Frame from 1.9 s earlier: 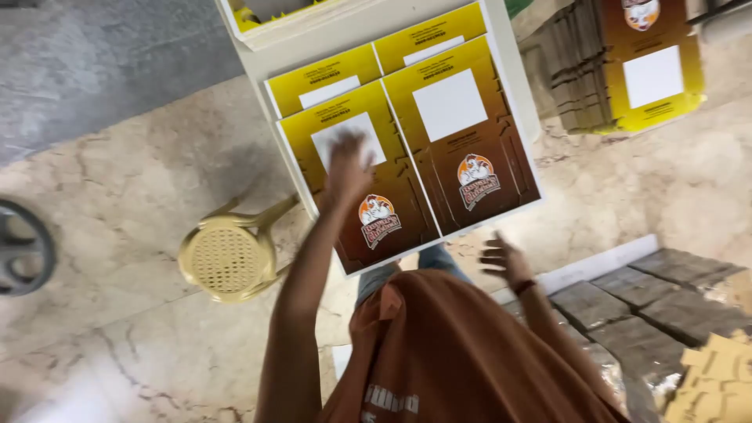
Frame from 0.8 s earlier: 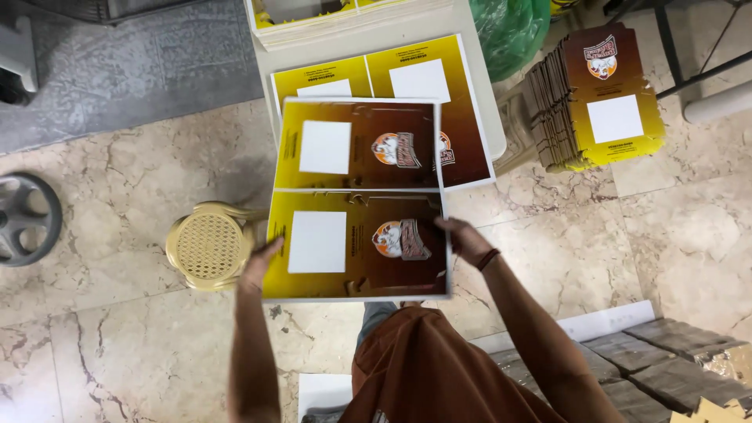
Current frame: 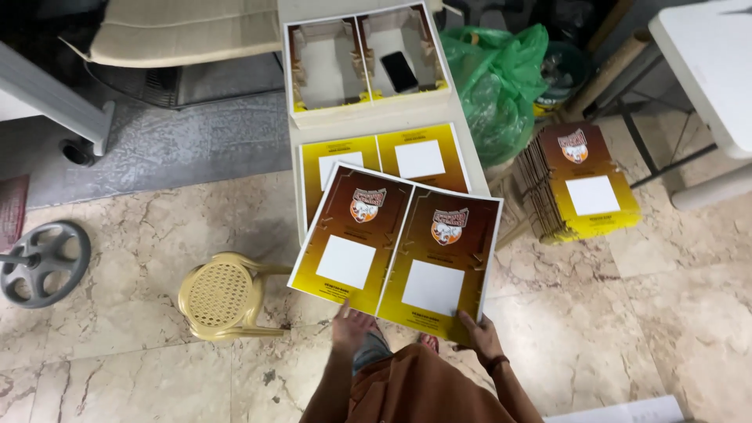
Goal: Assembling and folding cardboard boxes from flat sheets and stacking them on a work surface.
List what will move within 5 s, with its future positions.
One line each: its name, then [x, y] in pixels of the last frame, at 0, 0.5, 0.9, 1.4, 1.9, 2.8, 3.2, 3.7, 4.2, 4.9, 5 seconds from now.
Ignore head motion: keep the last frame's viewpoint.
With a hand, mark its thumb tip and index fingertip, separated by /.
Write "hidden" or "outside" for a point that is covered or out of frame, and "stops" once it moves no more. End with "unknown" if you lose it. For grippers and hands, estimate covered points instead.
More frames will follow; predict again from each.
printed die-cut cardboard sheet: [397, 250] [396, 244] [389, 225] [388, 210] [382, 196] [372, 201] [378, 204] [376, 208] [376, 206] stops
left hand: [347, 301]/[359, 297] [320, 302]/[324, 300] [316, 286]/[320, 282] [312, 266]/[301, 264] [307, 242]/[293, 248] [449, 241]/[446, 211] [473, 251]/[452, 207] [468, 260]/[452, 209] [442, 248]/[458, 216] [453, 255]/[455, 218] [442, 245]/[456, 228]
right hand: [460, 312]/[458, 314] [475, 290]/[479, 295] [474, 261]/[480, 271] [468, 234]/[467, 246] [464, 233]/[467, 236] [459, 247]/[463, 248] [467, 248]/[471, 254] [468, 254]/[477, 260] [465, 257]/[469, 258] [461, 251]/[477, 267] [459, 250]/[480, 265]

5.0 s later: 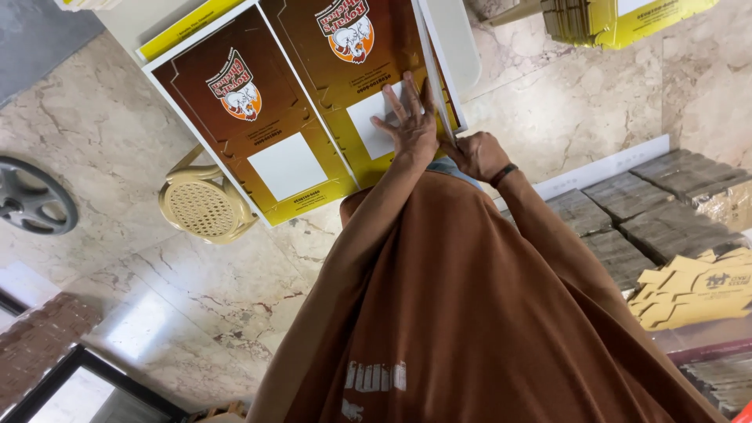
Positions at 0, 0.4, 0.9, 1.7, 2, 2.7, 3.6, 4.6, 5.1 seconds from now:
printed die-cut cardboard sheet: [310, 101] [314, 104] [309, 103] [310, 106] [313, 111] [316, 115] [329, 124] [325, 123] [334, 121]
left hand: [419, 136]/[434, 97] [419, 114]/[428, 82] [370, 164]/[405, 147] [353, 149]/[404, 153] [355, 150]/[403, 154] [359, 155]/[406, 150] [376, 169]/[410, 136] [422, 186]/[430, 154] [427, 177]/[432, 165]
right hand: [442, 146]/[470, 159] [445, 150]/[471, 164] [385, 170]/[388, 178] [376, 181]/[377, 200] [381, 178]/[379, 192] [356, 188]/[353, 195] [370, 179]/[368, 193] [458, 152]/[450, 152] [438, 147]/[432, 152]

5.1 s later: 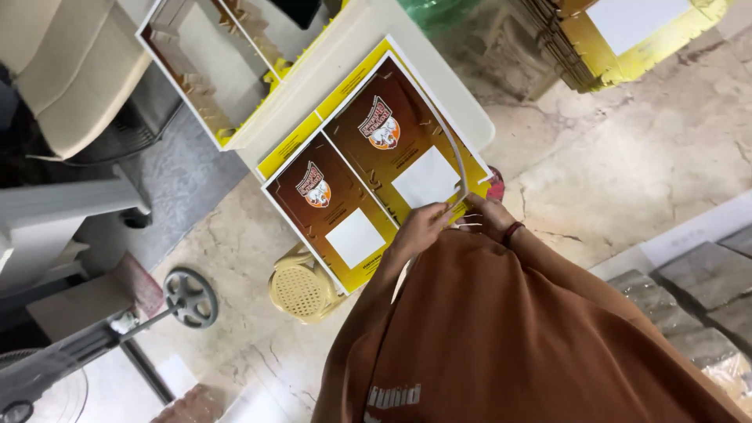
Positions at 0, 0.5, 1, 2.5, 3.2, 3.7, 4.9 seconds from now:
printed die-cut cardboard sheet: [370, 186] [347, 180] [358, 178] [364, 181] [364, 181] [363, 182] [373, 186]
brown and yellow box blank: hidden [451, 149] [655, 50] outside outside stops
left hand: [450, 217]/[453, 206] [427, 221]/[428, 209] [455, 208]/[455, 184] [481, 332]/[478, 336] [401, 278]/[397, 300] [345, 288]/[333, 289] [400, 228]/[361, 203]
right hand: [463, 195]/[464, 203] [504, 162]/[503, 171] [740, 94]/[733, 107] outside [529, 142]/[527, 140] [410, 225]/[409, 235] [409, 241]/[421, 245]

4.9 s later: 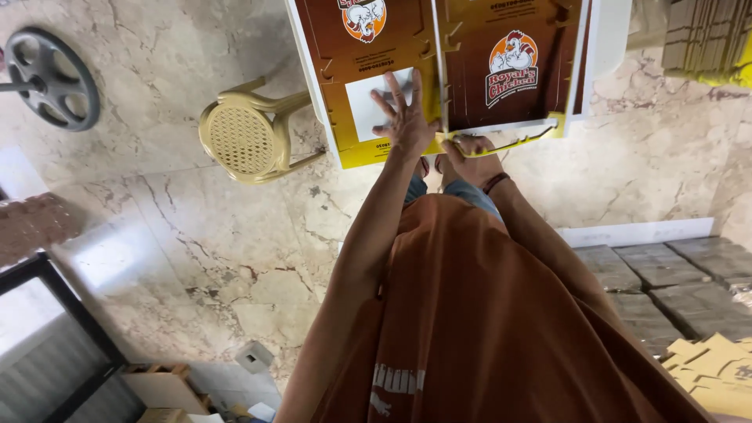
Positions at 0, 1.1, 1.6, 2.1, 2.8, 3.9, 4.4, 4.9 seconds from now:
printed die-cut cardboard sheet: [442, 53] [448, 77] [451, 76] [451, 75] [447, 79] [438, 98] [439, 107] [432, 116]
left hand: [439, 123]/[415, 69] [441, 151]/[435, 91] [439, 148]/[438, 91] [444, 152]/[434, 89] [439, 151]/[436, 90] [369, 139]/[414, 158] [367, 155]/[412, 152] [365, 142]/[413, 139]
right hand: [445, 145]/[455, 154] [445, 148]/[457, 155] [448, 151]/[452, 157] [451, 145]/[442, 156] [448, 149]/[444, 170] [380, 168]/[376, 180] [370, 175]/[372, 178] [353, 179]/[345, 188]

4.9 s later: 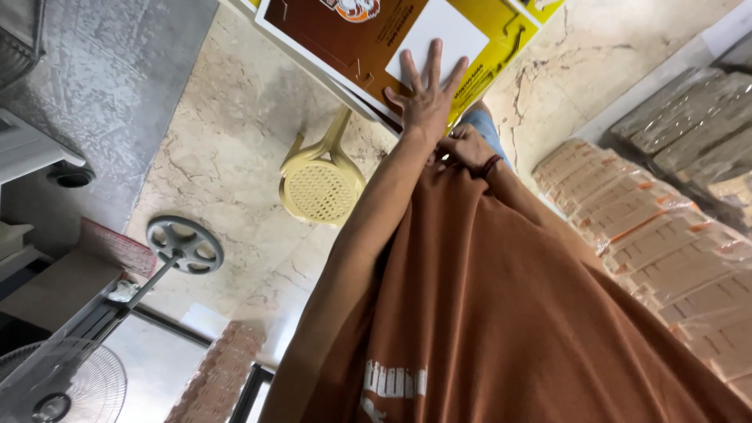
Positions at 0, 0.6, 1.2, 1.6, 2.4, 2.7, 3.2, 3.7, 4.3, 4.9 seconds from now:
printed die-cut cardboard sheet: [470, 14] [469, 18] outside outside outside outside outside outside stops
left hand: [419, 101]/[464, 58] [413, 93]/[470, 63] [435, 109]/[455, 63] [430, 109]/[424, 83] outside outside [394, 76]/[360, 53] [385, 80]/[360, 54] [376, 68]/[363, 57] [371, 106]/[348, 65]
right hand: [433, 143]/[431, 158] [444, 119]/[435, 137] [430, 129]/[435, 161] [525, 77]/[523, 70] outside outside outside outside outside outside

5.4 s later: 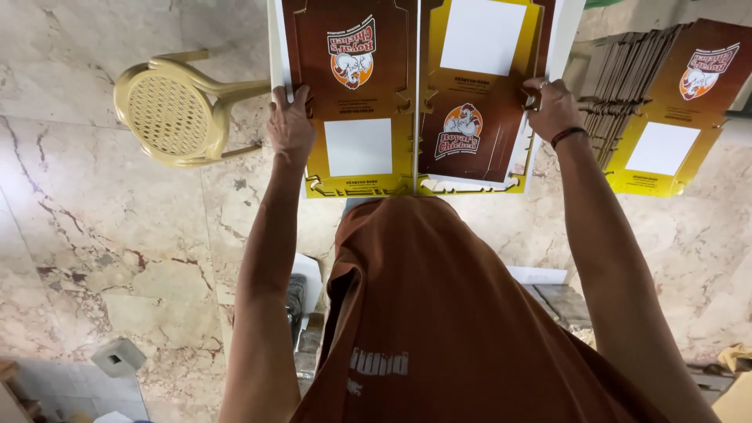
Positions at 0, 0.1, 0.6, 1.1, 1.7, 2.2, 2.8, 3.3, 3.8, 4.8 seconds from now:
printed die-cut cardboard sheet: [417, 88] [417, 89] [422, 88] [435, 78] [431, 84] [435, 93] stops
left hand: [296, 122]/[307, 86] [295, 124]/[306, 86] [298, 125]/[309, 89] [280, 96]/[300, 60] [310, 98]/[323, 70] [305, 101]/[325, 74] [322, 127]/[327, 94] [308, 107]/[313, 72] [325, 99]/[330, 70] [320, 107]/[323, 81]
right hand: [535, 117]/[526, 84] [536, 114]/[526, 84] [548, 124]/[533, 91] [589, 106]/[578, 73] [545, 113]/[540, 90] [552, 131]/[539, 100] [560, 130]/[539, 99] [560, 124]/[541, 94] [556, 122]/[541, 94] [548, 124]/[547, 116]

